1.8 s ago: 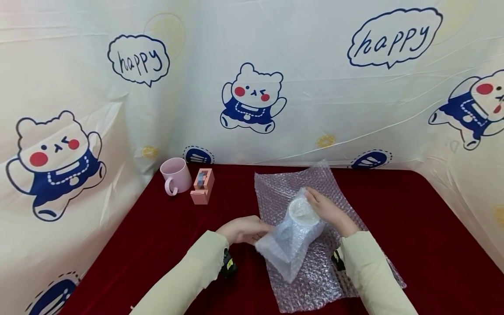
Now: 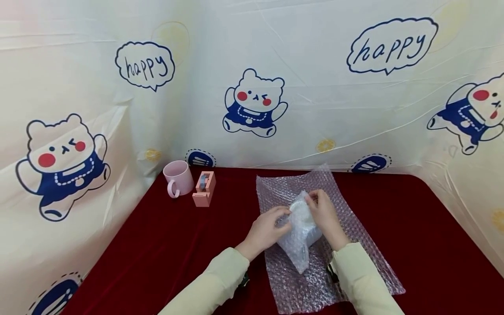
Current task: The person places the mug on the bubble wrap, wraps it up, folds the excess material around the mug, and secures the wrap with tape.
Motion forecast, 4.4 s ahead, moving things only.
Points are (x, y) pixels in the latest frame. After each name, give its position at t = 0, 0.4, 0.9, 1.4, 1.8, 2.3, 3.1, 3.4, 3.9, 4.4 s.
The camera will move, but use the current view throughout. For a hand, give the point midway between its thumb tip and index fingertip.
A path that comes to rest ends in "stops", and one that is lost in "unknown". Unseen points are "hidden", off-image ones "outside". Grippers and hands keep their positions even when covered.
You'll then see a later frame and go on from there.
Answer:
left hand: (285, 218) (287, 217) (288, 217) (287, 216) (285, 213) (287, 207) (199, 180) (189, 185) (187, 192) (190, 188)
right hand: (301, 197) (299, 198) (301, 196) (301, 199) (292, 208) stops

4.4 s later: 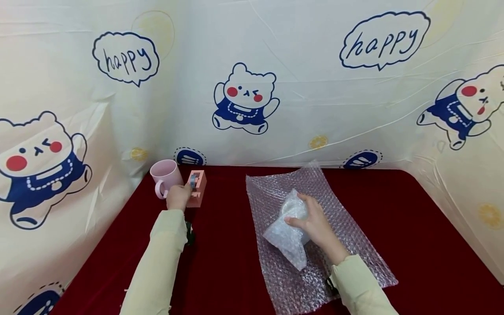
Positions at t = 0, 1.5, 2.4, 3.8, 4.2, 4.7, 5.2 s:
left hand: (179, 189) (180, 190) (177, 186) (165, 190) (166, 193) (167, 197) (169, 201)

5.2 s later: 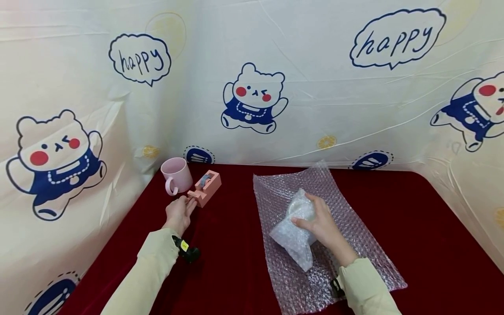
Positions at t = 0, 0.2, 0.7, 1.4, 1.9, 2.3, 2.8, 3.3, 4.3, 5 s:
left hand: (178, 197) (180, 199) (179, 200) (178, 199) (177, 201) (175, 199) (232, 197) (274, 216) (288, 218) (288, 217)

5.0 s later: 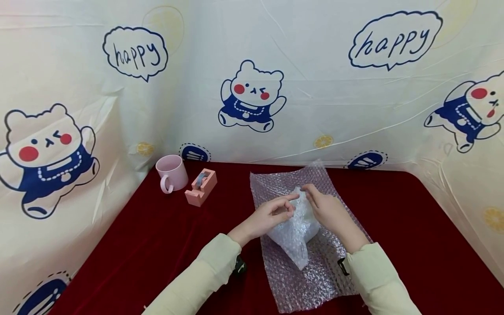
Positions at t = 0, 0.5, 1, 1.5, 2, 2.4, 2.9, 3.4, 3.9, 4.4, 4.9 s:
right hand: (297, 192) (295, 199) (299, 198) (298, 199) (302, 198) stops

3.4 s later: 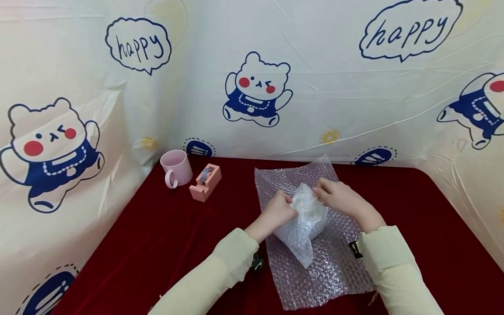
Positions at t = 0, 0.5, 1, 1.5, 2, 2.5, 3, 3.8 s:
left hand: (286, 209) (287, 214) (288, 216) (285, 216) (286, 213) (284, 214) (284, 215) (286, 199)
right hand: (309, 194) (312, 194) (312, 195) (308, 195) (308, 193) (310, 192) (313, 189) (316, 216)

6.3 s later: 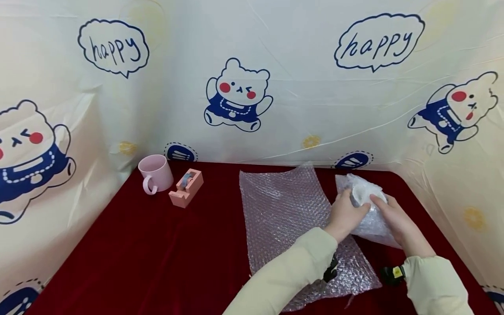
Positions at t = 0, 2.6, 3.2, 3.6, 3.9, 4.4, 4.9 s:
white mug in bubble wrap: (368, 210) (381, 221) stops
flat bubble wrap sheet: (298, 226) (298, 226) (298, 226) (298, 232) (295, 232) (290, 233) (285, 233)
left hand: (354, 196) (185, 173) (130, 181) (135, 183) (137, 185) stops
right hand: (367, 194) (396, 205) (356, 214) (339, 230) (339, 233) (332, 230) (325, 221)

